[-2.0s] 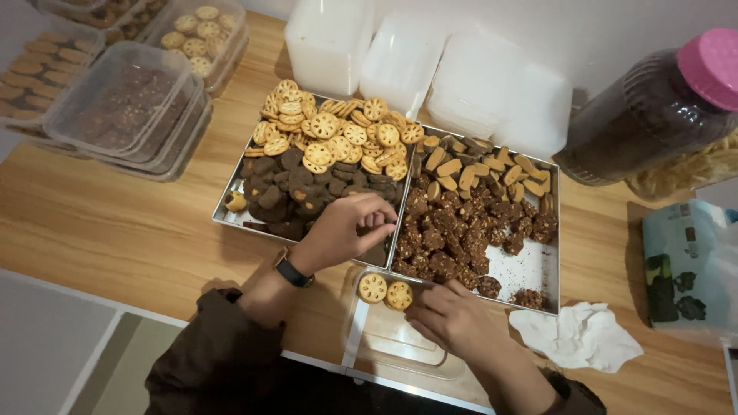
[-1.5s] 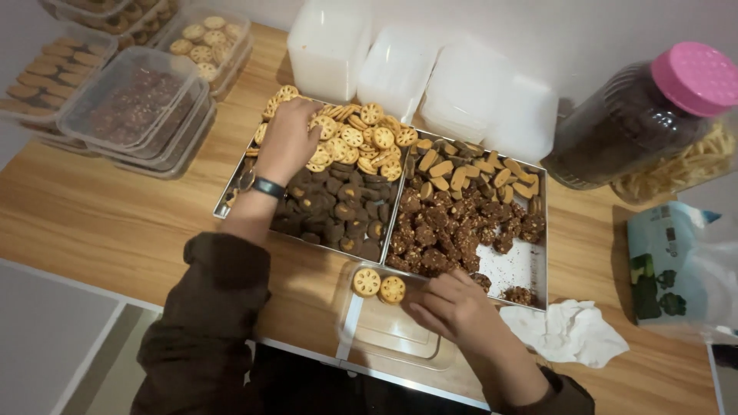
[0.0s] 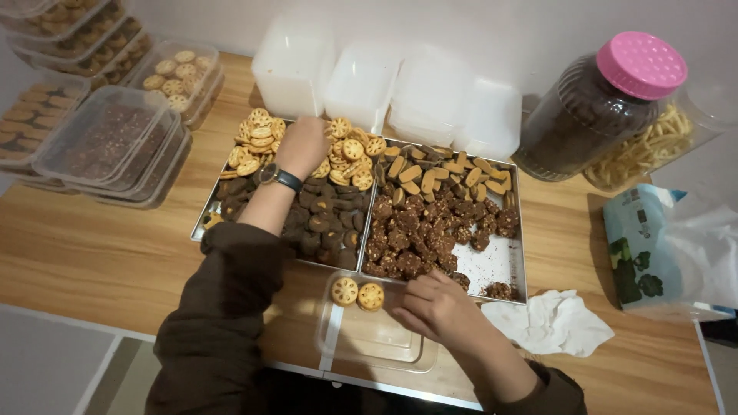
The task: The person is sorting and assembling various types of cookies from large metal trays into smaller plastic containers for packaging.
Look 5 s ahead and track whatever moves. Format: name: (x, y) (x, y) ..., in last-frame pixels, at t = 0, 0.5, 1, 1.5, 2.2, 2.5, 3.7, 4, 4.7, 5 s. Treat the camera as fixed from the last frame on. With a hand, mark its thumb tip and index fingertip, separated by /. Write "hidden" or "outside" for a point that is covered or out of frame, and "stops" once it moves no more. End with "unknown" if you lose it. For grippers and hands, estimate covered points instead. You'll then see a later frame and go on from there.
round yellow sandwich cookie: hidden (393, 227) (408, 270) stops
left hand: (320, 139)/(322, 143) (389, 227)/(405, 219) (398, 257)/(421, 256) (396, 252)/(424, 254) (394, 254)/(420, 246) (396, 269)/(420, 250) (398, 272)/(413, 251) (400, 274)/(414, 253) (402, 279)/(415, 255) (402, 279)/(415, 255)
right hand: (393, 311)/(400, 308) (427, 279)/(422, 265) (434, 279)/(437, 271) (413, 285)/(414, 276) (407, 286)/(415, 271) (405, 289)/(418, 270) (411, 287)/(416, 263) stops

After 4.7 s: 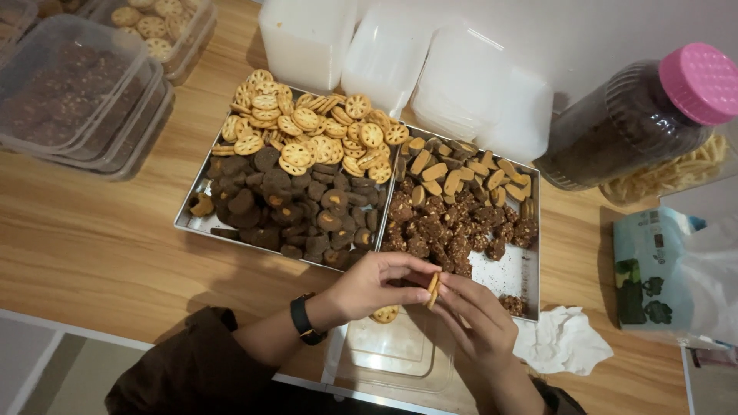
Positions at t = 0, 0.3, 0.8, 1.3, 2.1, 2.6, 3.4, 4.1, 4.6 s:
round yellow sandwich cookie: (434, 289) (432, 289) (434, 294) (431, 298) (429, 307) (416, 317) (410, 315) stops
left hand: (427, 300)/(440, 271) (427, 300)/(440, 271) (427, 308)/(439, 278) (425, 309)/(436, 281) (421, 282)/(424, 241) (406, 250)/(406, 223) (407, 252)/(408, 228) stops
right hand: (432, 308)/(442, 288) (432, 307)/(442, 288) (432, 313)/(444, 293) (427, 317)/(441, 300) (438, 317)/(441, 312) (413, 330)/(426, 326) (405, 330)/(418, 329) (407, 333)/(411, 322) (400, 331)/(407, 324)

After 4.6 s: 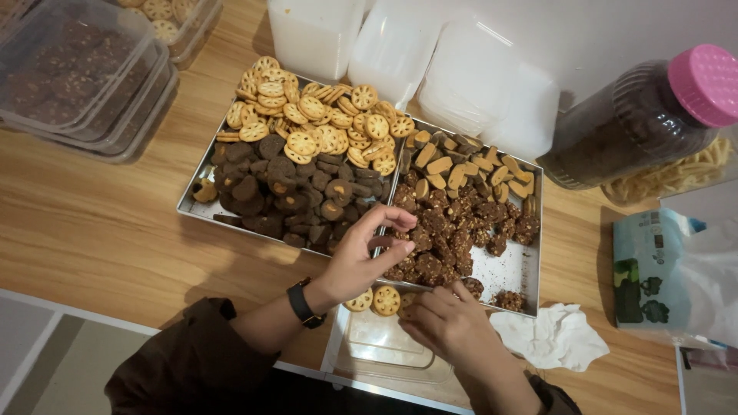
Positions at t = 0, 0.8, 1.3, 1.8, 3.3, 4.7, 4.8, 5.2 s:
round yellow sandwich cookie: hidden hidden hidden (371, 153) (412, 312) (417, 314) (416, 313) (414, 309)
left hand: (411, 245)/(414, 223) (408, 233)/(413, 219) (381, 158)/(374, 130) (392, 162)/(391, 152) (428, 261)/(432, 218) stops
right hand: (401, 323)/(407, 316) (396, 327)/(400, 315) (408, 320)/(418, 314) (425, 308)/(429, 302) (417, 312)/(410, 302) (422, 330)/(414, 312) (422, 328)/(420, 316) (412, 328)/(421, 312)

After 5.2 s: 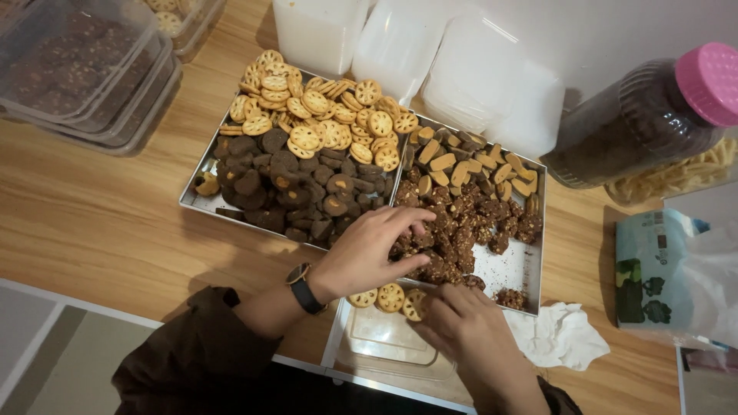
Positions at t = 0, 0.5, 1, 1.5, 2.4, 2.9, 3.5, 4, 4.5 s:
left hand: (428, 261)/(436, 217) (385, 322)/(443, 252) (385, 320)/(441, 252) (383, 321)/(441, 252) (358, 284)/(448, 262) (366, 285)/(446, 260) (366, 302)/(444, 258) (391, 179)/(403, 150) (376, 134)/(387, 110)
right hand: (413, 324)/(422, 308) (408, 323)/(410, 289) (413, 321)/(426, 298) (420, 320)/(432, 311) (419, 314)/(433, 316) (418, 314)/(433, 316) (415, 316)/(430, 319) (415, 318)/(445, 314) (442, 296)/(465, 298)

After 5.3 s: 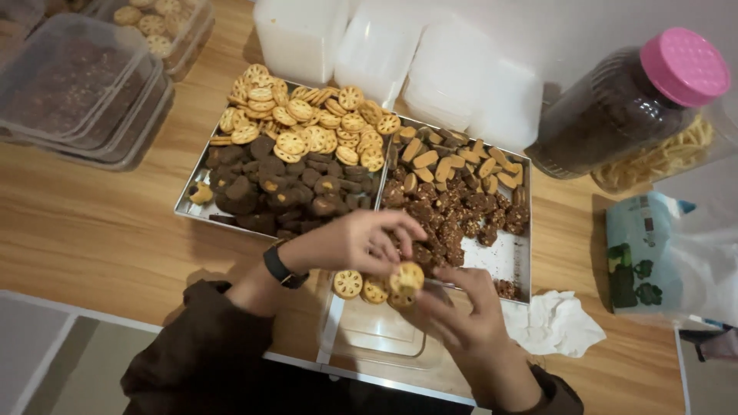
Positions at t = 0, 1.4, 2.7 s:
round yellow sandwich cookie: (406, 278) (340, 320) (337, 316)
left hand: (401, 270)/(424, 240) (380, 229)/(392, 205) (377, 228)/(387, 204)
right hand: (411, 312)/(423, 290) (356, 341)/(358, 333) (358, 340)/(361, 330)

